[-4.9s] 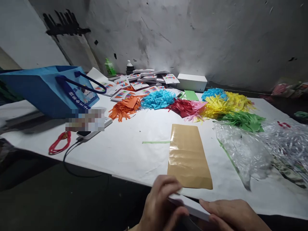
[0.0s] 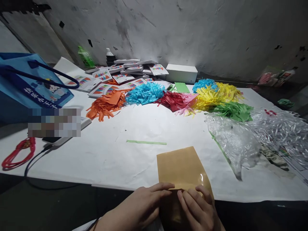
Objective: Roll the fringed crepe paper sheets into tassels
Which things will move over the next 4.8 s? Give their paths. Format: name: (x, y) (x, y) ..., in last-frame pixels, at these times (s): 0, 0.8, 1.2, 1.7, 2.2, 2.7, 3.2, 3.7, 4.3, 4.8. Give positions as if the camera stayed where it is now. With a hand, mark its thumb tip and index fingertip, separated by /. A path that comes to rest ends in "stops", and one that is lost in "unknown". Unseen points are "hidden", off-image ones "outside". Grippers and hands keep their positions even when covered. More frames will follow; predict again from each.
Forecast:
flat white printed package: (153, 226) (154, 228) (154, 228) (143, 209) (160, 220) (155, 222) (153, 227) (156, 226) (157, 227) (160, 225)
brown glossy sticker sheet: (181, 180) (182, 182) (180, 180) (188, 166) stops
left hand: (157, 208)/(178, 197) (158, 208)/(178, 197) (152, 205)/(175, 191) (121, 171)/(133, 164) (151, 197)/(156, 197) (152, 198)/(158, 198) (155, 204)/(159, 203) (156, 204)/(160, 204) (158, 201)/(162, 201) (161, 203)/(164, 202)
right hand: (191, 206)/(179, 197) (188, 205)/(179, 198) (194, 193)/(200, 172) (180, 184)/(196, 147) (184, 204)/(186, 191) (171, 205)/(172, 208) (172, 210)/(173, 214) (175, 202)/(172, 207) (180, 211)/(174, 218) outside/(175, 229)

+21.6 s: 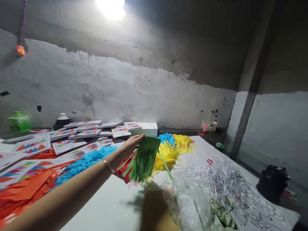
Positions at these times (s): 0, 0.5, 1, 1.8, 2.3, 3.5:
stack of green fringed crepe paper: hidden (185, 146) (187, 158) stops

